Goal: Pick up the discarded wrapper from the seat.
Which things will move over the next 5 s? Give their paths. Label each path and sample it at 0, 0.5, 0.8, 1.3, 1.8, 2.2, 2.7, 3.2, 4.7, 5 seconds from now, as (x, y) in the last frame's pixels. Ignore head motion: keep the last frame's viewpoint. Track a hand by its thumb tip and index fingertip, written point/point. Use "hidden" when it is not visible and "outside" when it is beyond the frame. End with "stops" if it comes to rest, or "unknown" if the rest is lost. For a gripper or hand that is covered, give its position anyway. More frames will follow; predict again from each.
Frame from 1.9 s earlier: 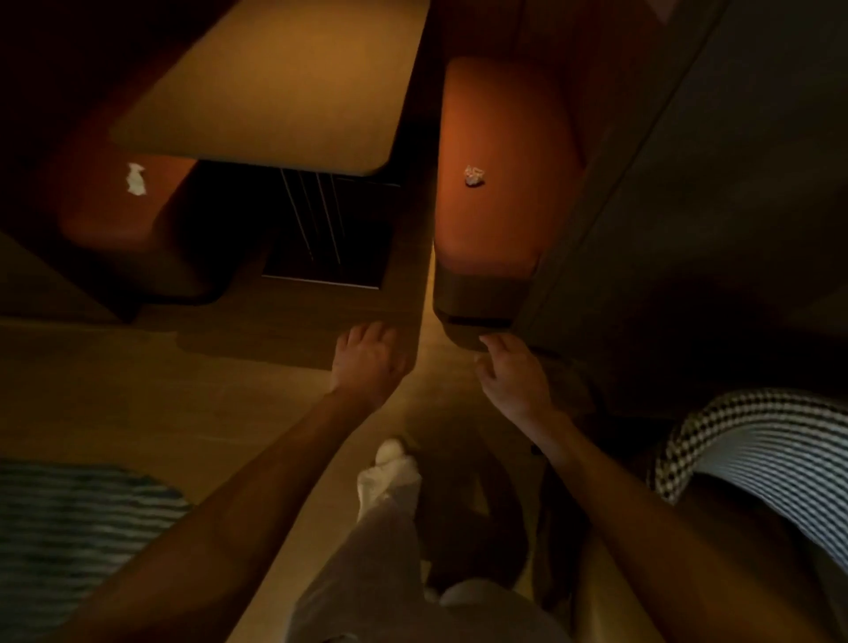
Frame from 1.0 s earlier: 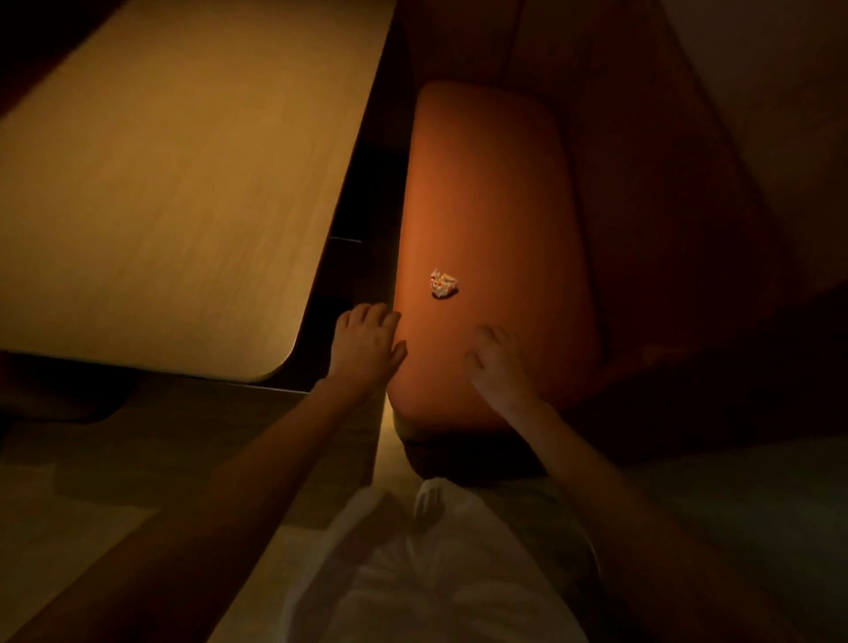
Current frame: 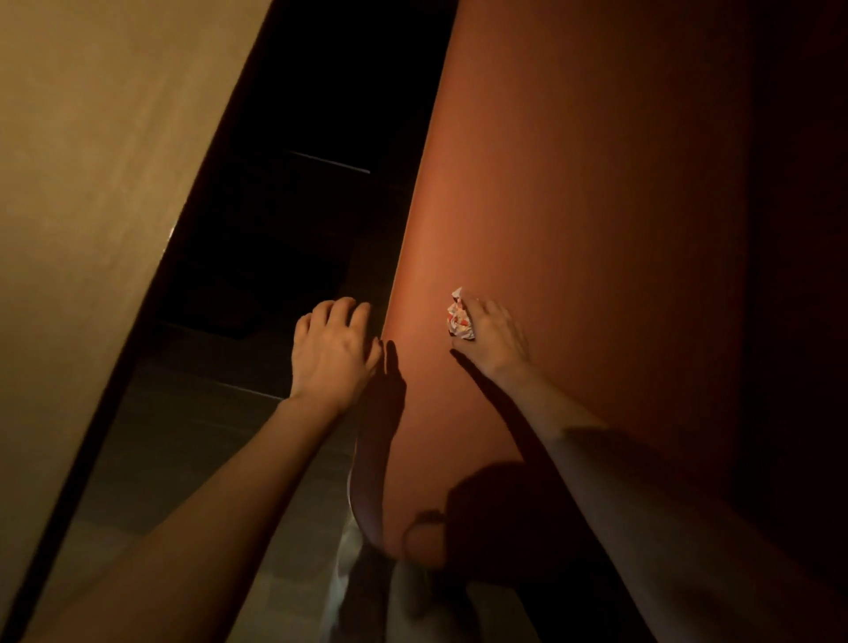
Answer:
crumpled red and white wrapper: (460, 316) (461, 325) (447, 321) hidden hidden outside outside outside outside outside
left hand: (375, 338)/(362, 302) (350, 375)/(331, 334) (295, 447)/(270, 389) unknown
right hand: (453, 340)/(465, 291) (455, 341)/(463, 312) (427, 345)/(449, 303) unknown

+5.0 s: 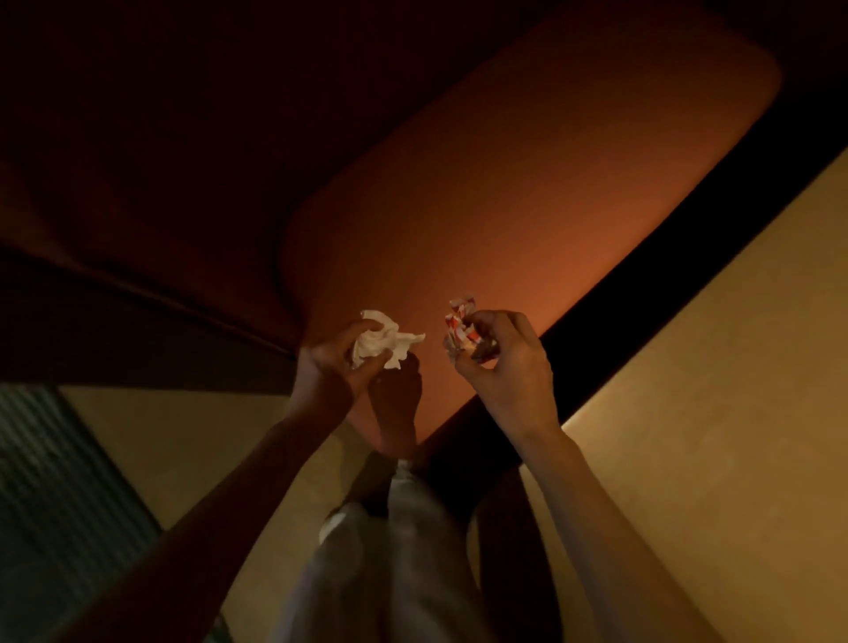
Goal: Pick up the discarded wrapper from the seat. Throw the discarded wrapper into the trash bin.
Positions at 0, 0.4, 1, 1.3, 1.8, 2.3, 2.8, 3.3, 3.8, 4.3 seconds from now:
crumpled red and white wrapper: (465, 329) (350, 517) outside outside hidden hidden hidden hidden hidden hidden
crumpled white tissue: (384, 341) (187, 567) outside outside hidden hidden hidden hidden hidden hidden
left hand: (389, 355)/(382, 330) (198, 601)/(168, 551) outside outside unknown
right hand: (450, 349)/(469, 318) (327, 555)/(349, 492) outside outside unknown

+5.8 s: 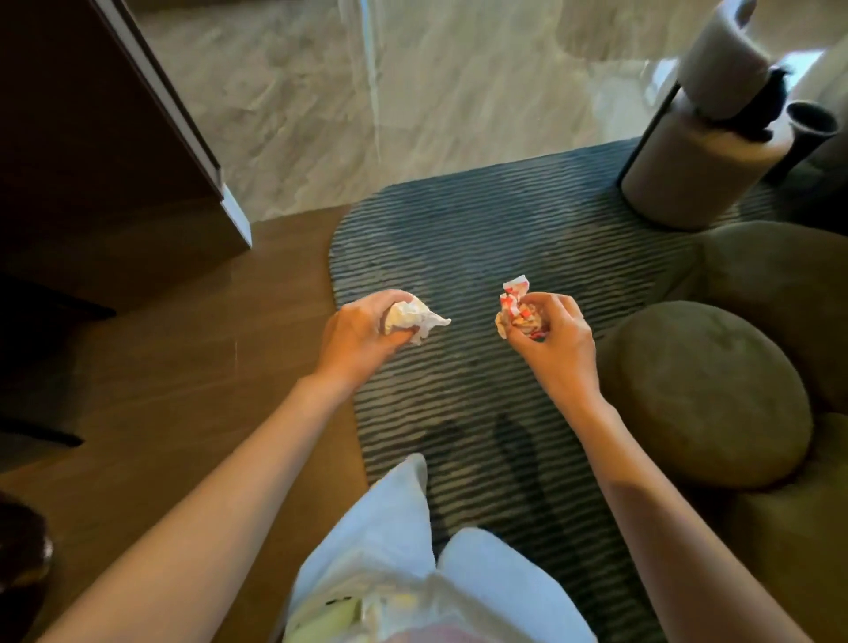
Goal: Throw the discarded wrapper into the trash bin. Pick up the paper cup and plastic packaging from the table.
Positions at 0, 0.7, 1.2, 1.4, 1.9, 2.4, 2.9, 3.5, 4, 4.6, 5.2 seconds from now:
crumpled red and white wrapper: (518, 310) (590, 58) outside outside outside outside outside outside outside outside hidden
crumpled white tissue: (415, 318) (532, 55) outside outside outside outside outside outside outside hidden hidden
left hand: (420, 329)/(416, 306) (536, 59)/(532, 48) outside outside outside outside outside outside outside outside outside
right hand: (504, 327)/(524, 298) (580, 66)/(592, 60) outside outside outside outside outside outside outside outside outside

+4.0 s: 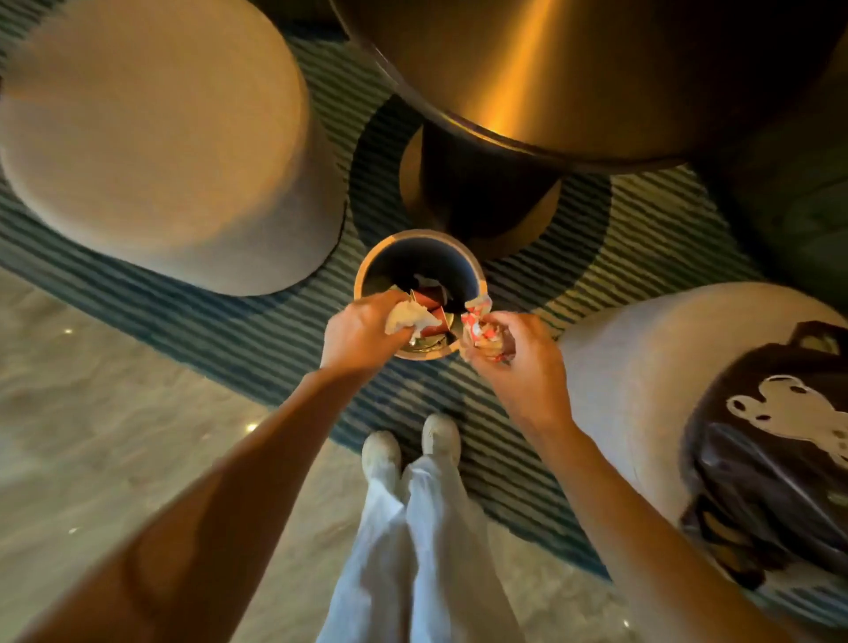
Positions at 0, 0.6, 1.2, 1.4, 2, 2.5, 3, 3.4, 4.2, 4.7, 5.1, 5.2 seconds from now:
crumpled red and white wrapper: (484, 330) (422, 283) hidden hidden hidden hidden hidden hidden hidden hidden hidden hidden
left hand: (412, 326)/(409, 301) (377, 289)/(370, 261) (440, 488)/(440, 423) outside/(546, 573) outside unknown
right hand: (464, 341)/(483, 316) (423, 292)/(438, 253) (597, 546)/(602, 507) outside outside unknown

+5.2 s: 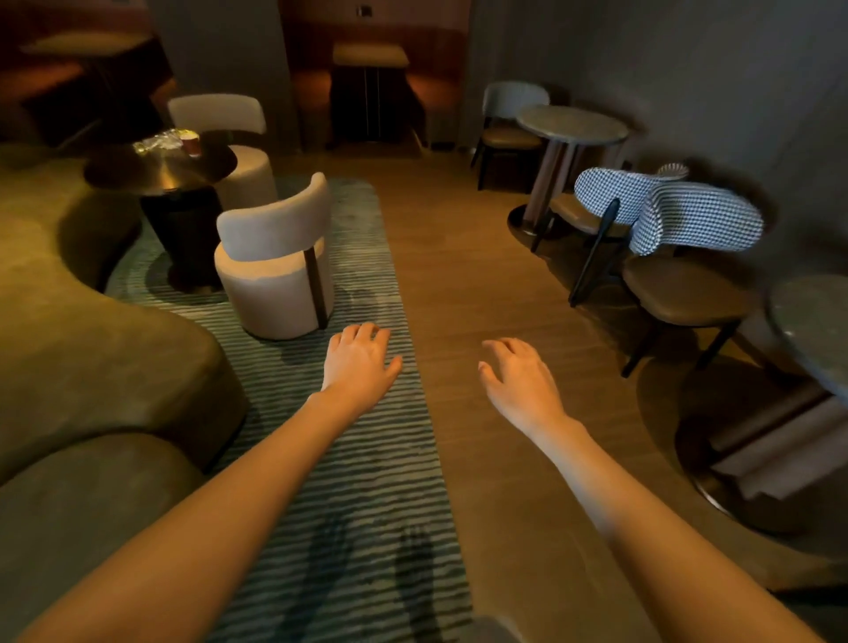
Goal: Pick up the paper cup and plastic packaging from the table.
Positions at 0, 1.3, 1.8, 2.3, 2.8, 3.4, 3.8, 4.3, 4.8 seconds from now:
left hand: (401, 352)/(385, 329) (380, 132)/(374, 127) (370, 112)/(363, 110) (335, 107)/(328, 107) (307, 108)/(297, 108) (256, 115)/(246, 118) (226, 123)/(217, 128) (207, 131)/(202, 136) (204, 131)/(198, 137)
right hand: (481, 359)/(485, 338) (412, 133)/(413, 132) (401, 101)/(399, 101) (359, 95)/(356, 96) (323, 95)/(319, 96) (260, 106)/(253, 109) (219, 111)/(209, 112) (199, 133)/(178, 136) (199, 141)/(181, 145)

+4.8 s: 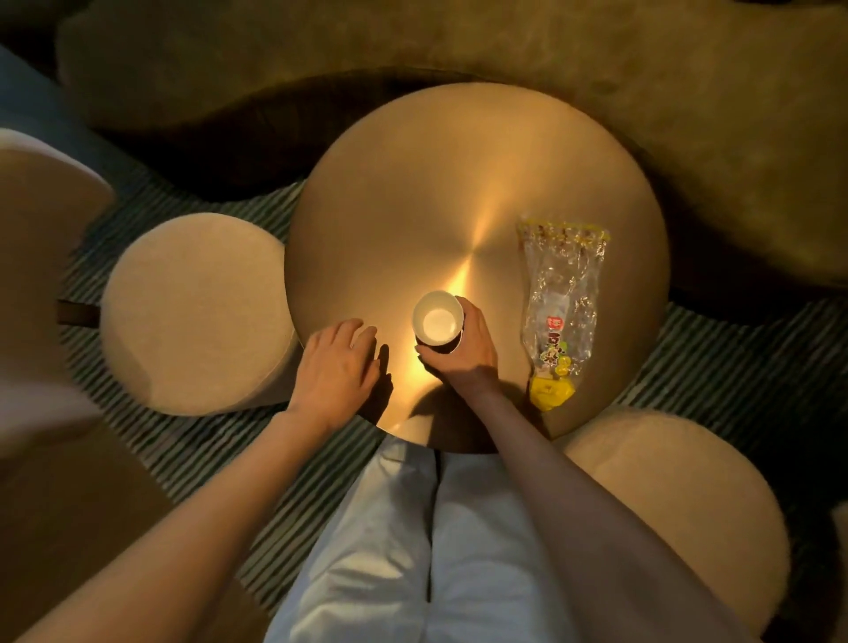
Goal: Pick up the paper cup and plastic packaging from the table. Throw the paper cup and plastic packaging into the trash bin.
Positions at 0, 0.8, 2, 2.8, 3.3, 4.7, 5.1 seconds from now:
red paper cup: (439, 321) (526, 331) (612, 431) (110, 456) outside outside outside
clear and yellow plastic packaging: (559, 312) (559, 312) (500, 304) (66, 500) outside outside outside
left hand: (378, 358)/(373, 325) (439, 314)/(448, 275) (532, 352)/(560, 320) (37, 539)/outside outside outside outside
right hand: (415, 343)/(453, 301) (488, 347)/(545, 308) (560, 429)/(640, 416) (118, 510)/(96, 429) outside outside outside

